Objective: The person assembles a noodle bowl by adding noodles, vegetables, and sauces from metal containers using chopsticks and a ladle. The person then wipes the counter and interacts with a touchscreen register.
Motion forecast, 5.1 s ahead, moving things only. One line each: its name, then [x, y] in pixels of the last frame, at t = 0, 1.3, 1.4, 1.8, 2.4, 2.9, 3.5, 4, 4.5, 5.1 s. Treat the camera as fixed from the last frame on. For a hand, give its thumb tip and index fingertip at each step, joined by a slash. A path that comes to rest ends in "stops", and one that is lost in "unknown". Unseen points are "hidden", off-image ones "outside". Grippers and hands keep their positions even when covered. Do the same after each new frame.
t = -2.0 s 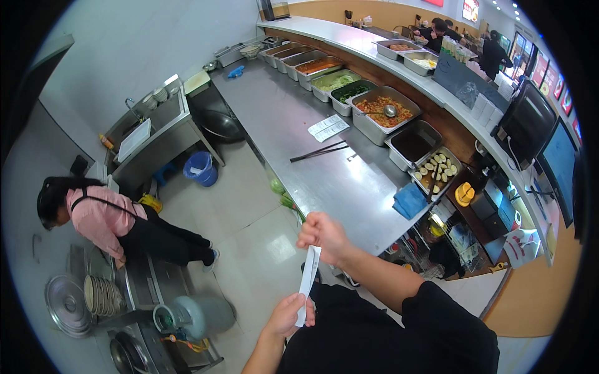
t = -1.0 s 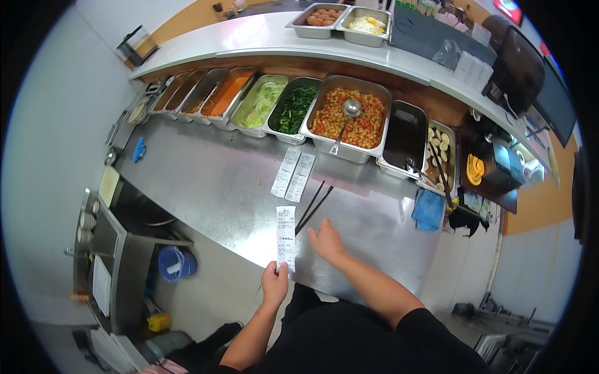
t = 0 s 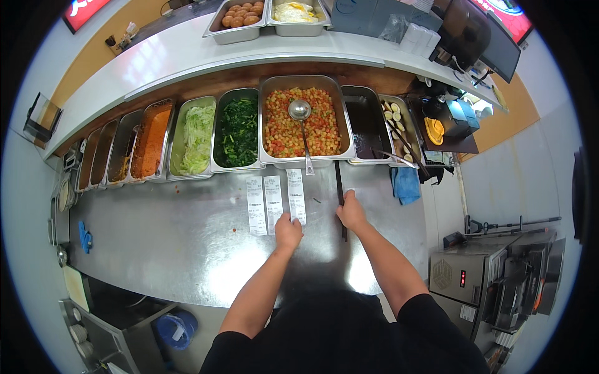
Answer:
pair of long black chopsticks: [341, 200] [253, 295] [246, 298] [212, 291] [160, 291] [166, 296] [169, 283] [160, 291] [157, 287] [330, 209]
blue cleaning cloth: [405, 184] [315, 194] [318, 207] [272, 262] [240, 206] [210, 216] [310, 254] [214, 200] [175, 228] [172, 236]
left hand: [296, 220]/[294, 220] [273, 322]/[275, 322] [267, 324]/[269, 324] [232, 321]/[235, 321] [181, 320]/[183, 319] [186, 323]/[188, 323] [186, 313]/[189, 313] [182, 320]/[184, 320] [179, 316]/[181, 316] [220, 294]/[225, 288]
right hand: [342, 208]/[348, 199] [323, 206]/[314, 199] [326, 220]/[318, 212] [269, 276]/[274, 257] [242, 197]/[258, 194] [214, 218]/[213, 212] [313, 264]/[318, 252] [215, 205]/[221, 196] [175, 236]/[180, 227] [328, 236]/[331, 237]

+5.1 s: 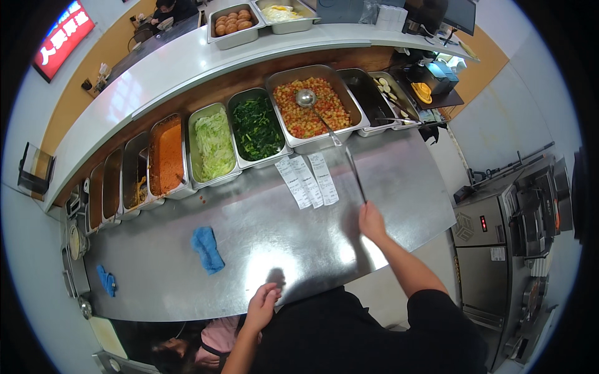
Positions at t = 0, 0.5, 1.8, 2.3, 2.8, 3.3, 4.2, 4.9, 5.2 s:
pair of long black chopsticks: [357, 178] [361, 159] [368, 172] stops
blue cleaning cloth: [208, 250] [208, 250] [235, 278] [230, 268] [241, 286] [241, 283] [218, 366] outside outside
left hand: [274, 292]/[276, 286] [253, 318]/[255, 314] [284, 361]/[285, 358] [301, 363]/[301, 360] [308, 362]/[309, 360] [311, 367]/[311, 365] outside outside outside
right hand: [359, 206]/[361, 207] [366, 176]/[370, 170] [244, 279]/[235, 268] [239, 270]/[229, 260] [254, 288]/[241, 278] [255, 286]/[237, 277] [218, 363]/[213, 358] outside outside

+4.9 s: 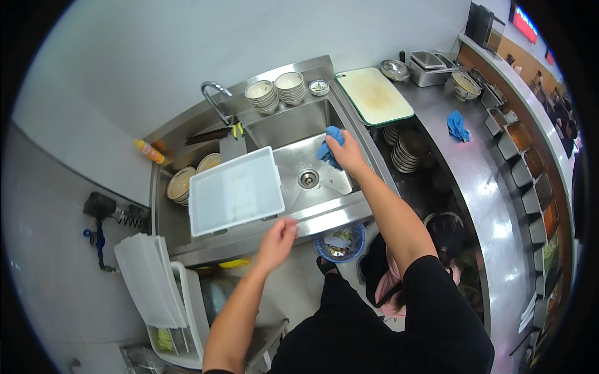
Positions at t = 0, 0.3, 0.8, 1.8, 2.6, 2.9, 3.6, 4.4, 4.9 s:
blue cleaning cloth: [331, 147] [316, 144] [309, 142] [312, 133] [312, 146] [314, 141] [304, 135] [293, 200] [308, 213]
left hand: [295, 228]/[297, 223] [309, 150]/[307, 141] [303, 134]/[303, 132] [297, 149]/[301, 146] [286, 150]/[284, 148] [283, 145]/[281, 138] [269, 131]/[274, 129] [288, 186]/[294, 182] [299, 199]/[303, 196]
right hand: [330, 136]/[334, 137] [318, 133]/[319, 137] [321, 141]/[321, 136] [313, 115]/[309, 121] [340, 128]/[336, 129] [344, 126]/[340, 123] [333, 117]/[338, 120] [309, 184]/[310, 179] [320, 204]/[319, 204]

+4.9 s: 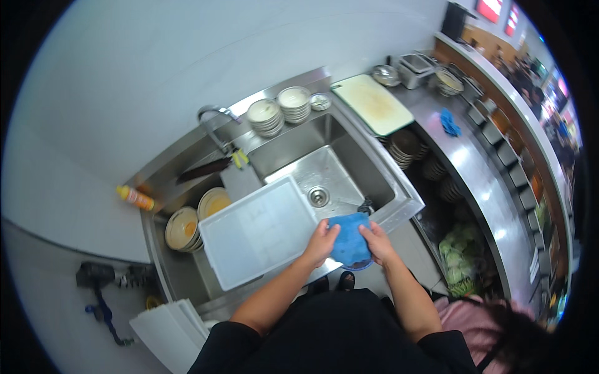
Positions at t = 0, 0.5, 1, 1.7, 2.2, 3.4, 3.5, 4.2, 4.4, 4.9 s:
white paper order ticket: hidden hidden hidden [533, 256] [533, 256] [533, 256] [533, 256] [532, 254] [523, 250] [523, 245]
blue cleaning cloth: [349, 238] [355, 246] [419, 226] [496, 271] [511, 322] [539, 307] stops
left hand: [339, 228]/[339, 223] [346, 249]/[343, 240] [392, 241]/[390, 238] [446, 242]/[445, 243] [456, 245]/[454, 246] [493, 279]/[488, 274] [494, 279]/[489, 275] [494, 279]/[491, 275] [490, 281]/[487, 278] [498, 273]/[496, 272]
right hand: [359, 227]/[356, 227] [369, 227]/[366, 228] [427, 211]/[423, 210] [495, 273]/[493, 273] [513, 325]/[511, 327] [533, 304]/[534, 309] [533, 306]/[534, 311] [525, 263]/[529, 258] [516, 259]/[519, 255] [523, 262]/[524, 263]

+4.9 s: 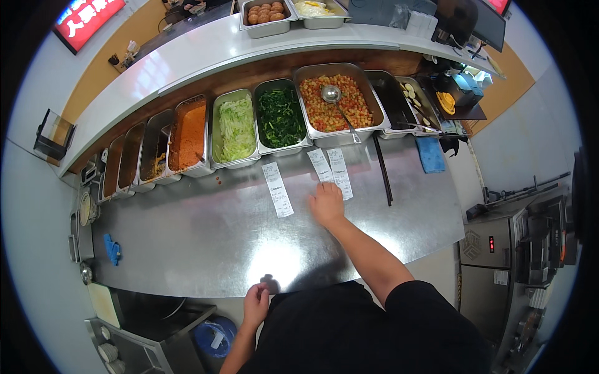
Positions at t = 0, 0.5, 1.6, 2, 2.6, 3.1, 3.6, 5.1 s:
white paper order ticket: [340, 173] [340, 173] [340, 173] [314, 179] [298, 184] stops
white paper order ticket: [278, 190] [277, 187] [269, 189] [268, 190] [265, 189] stops
white paper order ticket: [324, 173] [292, 183] [280, 184] stops
left hand: [266, 291]/[266, 287] [285, 224]/[285, 213] [280, 226]/[278, 212] [277, 226]/[275, 212] [275, 225]/[272, 212] [252, 176]/[246, 166] [280, 197]/[288, 200] [318, 284]/[317, 284]
right hand: [308, 198]/[316, 189] [294, 208]/[297, 200] [285, 212]/[284, 200] [315, 205]/[318, 191] [298, 207]/[303, 193] [296, 187]/[300, 170] [291, 209]/[286, 219] [289, 262]/[290, 278]

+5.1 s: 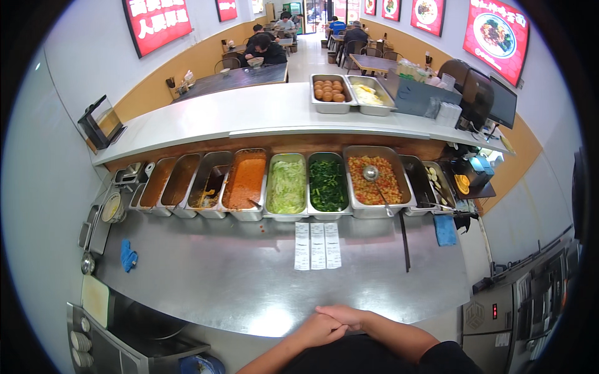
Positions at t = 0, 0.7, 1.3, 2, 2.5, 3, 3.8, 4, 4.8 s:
left hand: [343, 329]/[340, 329] [375, 319]/[386, 316] [390, 372]/[397, 368] outside [471, 338]/[471, 336] [455, 359]/[453, 357] [466, 368]/[462, 368] [460, 371]/[458, 370] outside
right hand: [318, 307]/[315, 322] [374, 330]/[382, 340] outside [403, 360]/[407, 354] [400, 351]/[402, 345] [435, 336]/[430, 330] [457, 310]/[460, 307] [470, 314]/[468, 313] [448, 329]/[443, 330]

